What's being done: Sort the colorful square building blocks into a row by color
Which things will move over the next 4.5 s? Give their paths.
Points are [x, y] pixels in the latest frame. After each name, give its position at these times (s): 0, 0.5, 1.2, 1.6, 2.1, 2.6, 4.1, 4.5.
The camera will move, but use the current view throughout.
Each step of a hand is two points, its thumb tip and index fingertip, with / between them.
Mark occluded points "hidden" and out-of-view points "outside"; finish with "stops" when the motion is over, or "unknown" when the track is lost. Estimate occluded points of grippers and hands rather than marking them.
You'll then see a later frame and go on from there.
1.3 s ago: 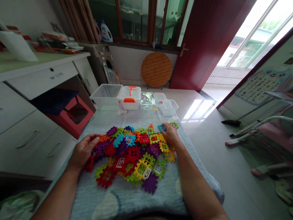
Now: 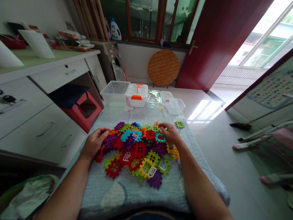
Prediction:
green square window block: [156, 128] [155, 129] [157, 127] [182, 124] stops
right hand: [161, 129]/[157, 128] [157, 133]/[155, 126] [158, 132]/[161, 126] [179, 125]/[187, 123] [177, 125]/[185, 125] [177, 125]/[185, 125] [149, 131]/[144, 129] [153, 127]/[152, 127]

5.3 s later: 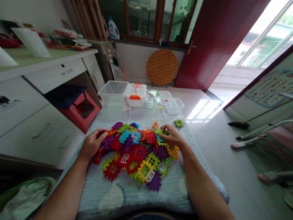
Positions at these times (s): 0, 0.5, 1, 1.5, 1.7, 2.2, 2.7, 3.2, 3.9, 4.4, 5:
solid green square block: [159, 131] [165, 132] [165, 132] [183, 121] [180, 122] stops
right hand: [161, 135]/[163, 132] [165, 134]/[168, 132] [164, 135]/[168, 132] [180, 123]/[185, 120] [178, 123]/[182, 120] [177, 124]/[182, 120] [177, 125]/[182, 120] [176, 123]/[184, 117] [153, 141]/[150, 134] [155, 134]/[153, 130] [140, 158]/[140, 149]

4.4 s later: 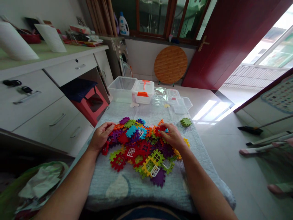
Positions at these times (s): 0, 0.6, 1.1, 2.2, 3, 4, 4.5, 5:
red square frame block: [159, 131] hidden hidden [151, 140] [161, 133] [176, 121] [168, 125] [174, 122]
left hand: [114, 126]/[116, 125] [114, 126]/[115, 126] [114, 126]/[115, 126] [116, 130]/[117, 124] [156, 171]/[160, 170] [125, 130]/[126, 123] [106, 121]/[109, 121] [105, 121]/[108, 121]
right hand: [161, 132]/[160, 127] [145, 153]/[146, 144] [145, 145]/[143, 142] [157, 132]/[158, 132] [160, 138]/[159, 131] [171, 122]/[174, 119] [165, 127]/[167, 122] [174, 126]/[174, 118]

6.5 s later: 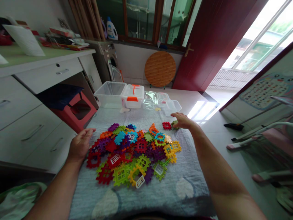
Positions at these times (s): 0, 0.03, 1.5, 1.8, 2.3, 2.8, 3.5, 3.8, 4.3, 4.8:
right hand: [174, 127]/[169, 117] [176, 127]/[170, 117] [168, 129]/[165, 125] [167, 128]/[163, 123] [150, 133]/[150, 133] [171, 126]/[166, 120] [167, 129]/[163, 125] [145, 143]/[144, 135] [141, 146]/[140, 146] [136, 156]/[141, 151]

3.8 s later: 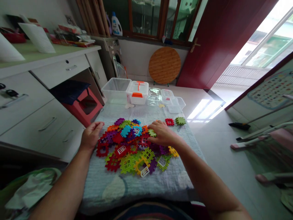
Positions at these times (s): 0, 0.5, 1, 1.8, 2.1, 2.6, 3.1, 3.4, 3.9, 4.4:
light blue square frame block: [165, 132] [165, 132] [165, 132] [159, 130] [154, 134] [153, 135] [151, 136] stops
right hand: [150, 137]/[148, 129] [146, 139]/[144, 139] [141, 148]/[146, 143] [159, 136]/[158, 126] [162, 127]/[162, 125] [152, 140]/[151, 131] [164, 124]/[162, 122] [158, 131]/[158, 128] [164, 122]/[163, 121] [160, 120]/[158, 122]

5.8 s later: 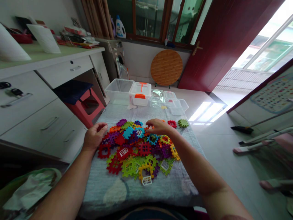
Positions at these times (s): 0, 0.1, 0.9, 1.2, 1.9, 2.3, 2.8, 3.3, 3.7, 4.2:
orange square frame block: [148, 131] [148, 131] [158, 128] [157, 126] [160, 122] stops
right hand: [148, 131]/[146, 127] [147, 133]/[144, 128] [158, 130]/[157, 129] [157, 129]/[156, 124] [161, 127]/[158, 122] [154, 125]/[152, 123] [150, 132]/[147, 132] [163, 126]/[158, 127] [174, 138]/[169, 134] [176, 141]/[173, 133]

